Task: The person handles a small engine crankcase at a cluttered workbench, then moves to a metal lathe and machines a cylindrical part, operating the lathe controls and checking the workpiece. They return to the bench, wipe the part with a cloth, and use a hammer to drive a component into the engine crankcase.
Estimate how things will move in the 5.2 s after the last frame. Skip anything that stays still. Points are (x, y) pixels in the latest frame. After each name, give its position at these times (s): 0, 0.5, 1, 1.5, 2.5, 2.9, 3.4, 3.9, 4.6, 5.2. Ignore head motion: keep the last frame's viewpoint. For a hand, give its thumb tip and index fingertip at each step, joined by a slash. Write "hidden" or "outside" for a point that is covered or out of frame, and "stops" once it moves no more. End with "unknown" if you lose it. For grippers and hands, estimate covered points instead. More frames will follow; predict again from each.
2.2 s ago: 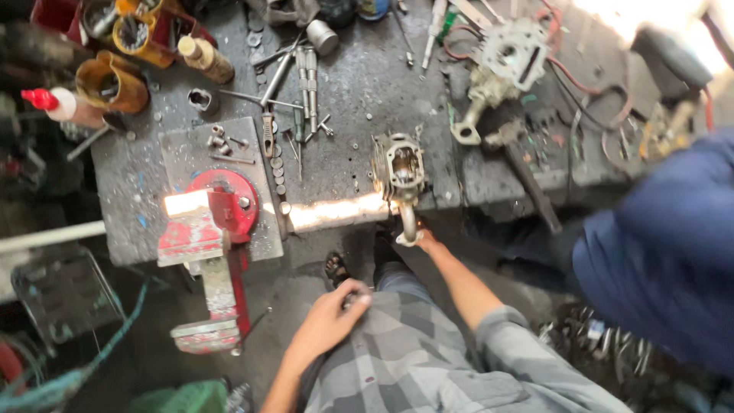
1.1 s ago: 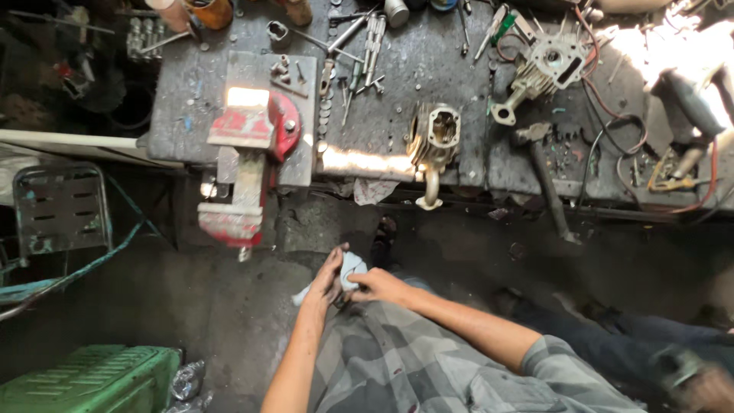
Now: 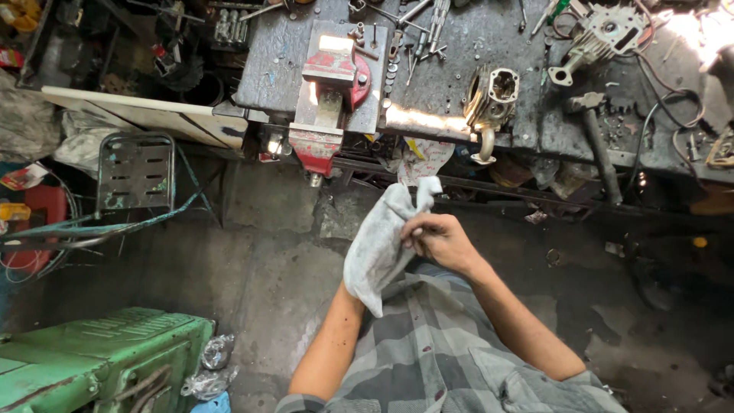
light grey cloth rag: (383, 243) (408, 227) (424, 189) (431, 205) (428, 171) (488, 186) (460, 194) (469, 237) (481, 203) hidden
thin steel engine valve: hidden (435, 213) (471, 228) (465, 184) (504, 229) (495, 190) hidden hidden hidden (453, 204)
left hand: (407, 232)/(413, 227) (422, 204)/(433, 197) (456, 173)/(451, 174) (453, 210)/(456, 202) (434, 150)/(449, 150) (481, 189)/(488, 174) (448, 171)/(461, 173) (484, 238)/(481, 238) (428, 214)/(430, 217) (410, 206)/(417, 199)
right hand: (414, 230)/(405, 235) (440, 224)/(451, 222) (488, 235)/(485, 243) (481, 214)/(468, 207) (518, 246)/(529, 246) (513, 218)/(507, 211) (488, 226)/(499, 229) (472, 249)/(467, 233) (489, 180)/(493, 187) (462, 210)/(457, 211)

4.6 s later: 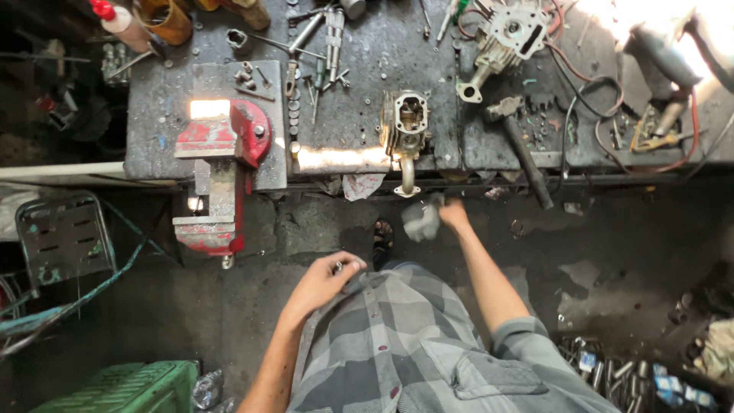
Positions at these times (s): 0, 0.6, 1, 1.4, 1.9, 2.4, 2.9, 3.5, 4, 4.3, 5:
thin steel engine valve: hidden (387, 240) (374, 269) (370, 295) (373, 282) (428, 209) (449, 183) (398, 133) hidden hidden hidden
small metal valve guide sleeve: (338, 267) (335, 251) (345, 247) (342, 278) (347, 268) (402, 198) (445, 170) (376, 113) (392, 68) hidden hidden
left hand: (357, 267)/(361, 266) (341, 255)/(347, 245) (341, 253)/(352, 238) (339, 287)/(349, 269) (347, 274)/(354, 258) (406, 200)/(409, 194) (451, 173)/(450, 167) (395, 125)/(397, 125) (385, 67)/(397, 48) (394, 38)/outside (358, 157)/(361, 148)
right hand: (427, 194)/(433, 198) (396, 247)/(392, 247) (386, 295)/(386, 294) (379, 318)/(381, 320) (387, 296)/(387, 302) (453, 225)/(439, 230) (462, 188)/(458, 194) (425, 152)/(415, 149) (403, 100)/(420, 63) (388, 39)/outside (402, 37)/(398, 31)

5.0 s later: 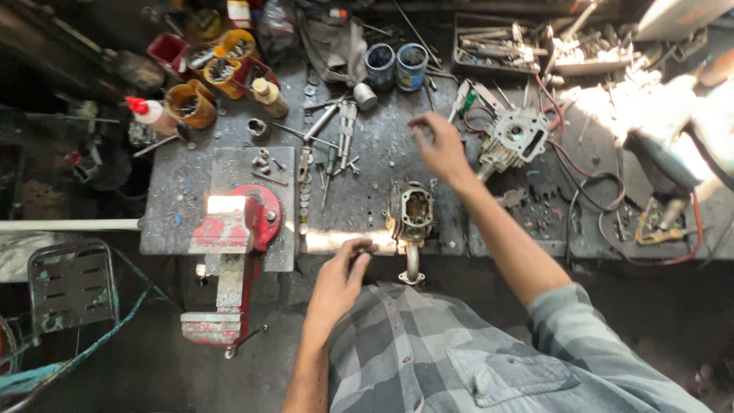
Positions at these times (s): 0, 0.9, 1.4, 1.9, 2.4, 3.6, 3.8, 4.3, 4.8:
left hand: (365, 256)/(368, 245) (378, 251)/(376, 245) (374, 287)/(370, 264) (373, 288)/(369, 264) (375, 284)/(374, 265) (402, 218)/(427, 178) (402, 217)/(425, 181) (403, 213)/(422, 180) (398, 206)/(417, 180)
right hand: (411, 136)/(408, 130) (418, 210)/(414, 200) (419, 185)/(416, 179) (420, 185)/(414, 179) (418, 183)/(418, 178) (433, 251)/(432, 250) (420, 257)/(420, 258) (407, 261)/(410, 263) (407, 256)/(404, 262)

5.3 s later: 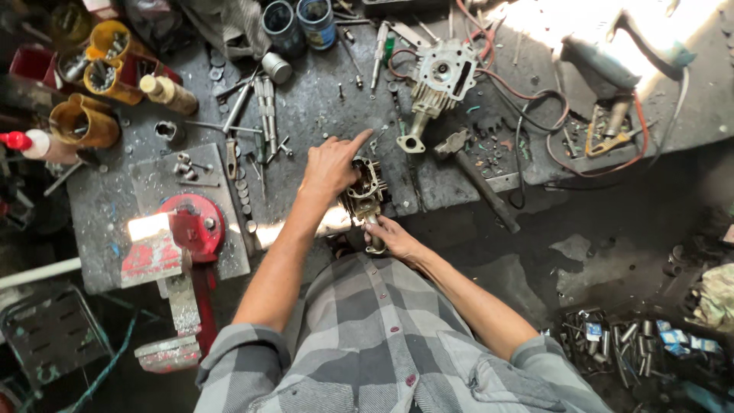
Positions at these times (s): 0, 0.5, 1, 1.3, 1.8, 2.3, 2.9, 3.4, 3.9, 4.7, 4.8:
steel drift punch: (271, 114) (271, 114) (271, 114) (271, 114) (271, 114) (271, 114) (271, 114) (271, 114) (269, 91) (283, 98) (295, 102)
left hand: (352, 173)/(368, 128) (362, 171)/(368, 131) (363, 173)/(368, 135) (357, 171)/(368, 139) (360, 178)/(363, 144) (353, 164)/(365, 141) (357, 165)/(368, 148) (299, 117)/(283, 107) (284, 113)/(264, 105) (280, 108)/(290, 102) (288, 103)/(309, 93)
right hand: (367, 225)/(364, 228) (371, 213)/(366, 223) (373, 219)/(368, 224) (375, 222)/(369, 227) (375, 226)/(367, 232) (376, 226)/(369, 232) (376, 220)/(369, 227) (390, 223)/(393, 231) (387, 228)/(393, 231) (445, 176)/(439, 178) (456, 162)/(455, 163)

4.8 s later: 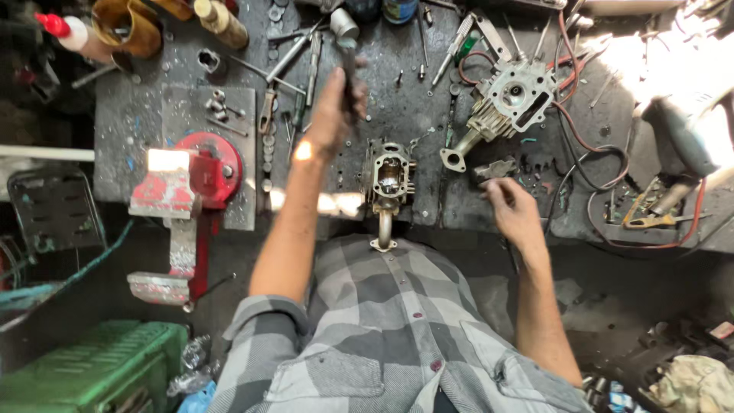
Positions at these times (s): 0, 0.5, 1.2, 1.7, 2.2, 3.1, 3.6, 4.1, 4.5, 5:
steel drift punch: (349, 83) (379, 100) (395, 100) (390, 103) (390, 103) (390, 103) (388, 104) stops
hammer with long grey handle: (499, 178) (496, 199) (500, 200) (467, 168) (471, 85) (461, 87) (460, 79) (466, 69) (453, 100) (445, 105)
left hand: (340, 75)/(365, 69) (383, 92)/(407, 89) (404, 121)/(410, 122) (398, 124)/(402, 131) (396, 123)/(401, 130) (396, 123)/(403, 128) (395, 126)/(404, 127) stops
right hand: (488, 187)/(486, 187) (487, 198)/(514, 192) (494, 198)/(502, 194) (471, 112)/(448, 134) (448, 20)/(428, 51) (433, 14)/(421, 46) (445, 5)/(428, 39) outside/(433, 23) (431, 29)/(420, 63) (426, 45)/(416, 76)

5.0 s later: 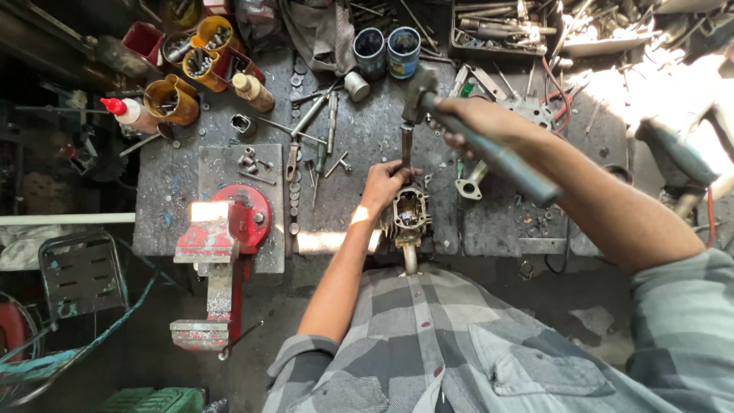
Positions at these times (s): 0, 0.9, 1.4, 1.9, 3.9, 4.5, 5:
hammer with long grey handle: (476, 140) (527, 81) (502, 118) (468, 152) hidden (493, 41) (494, 127)
right hand: (437, 96)/(430, 122) outside/(496, 42) (465, 63)/(458, 96) (430, 103)/(437, 122) unknown

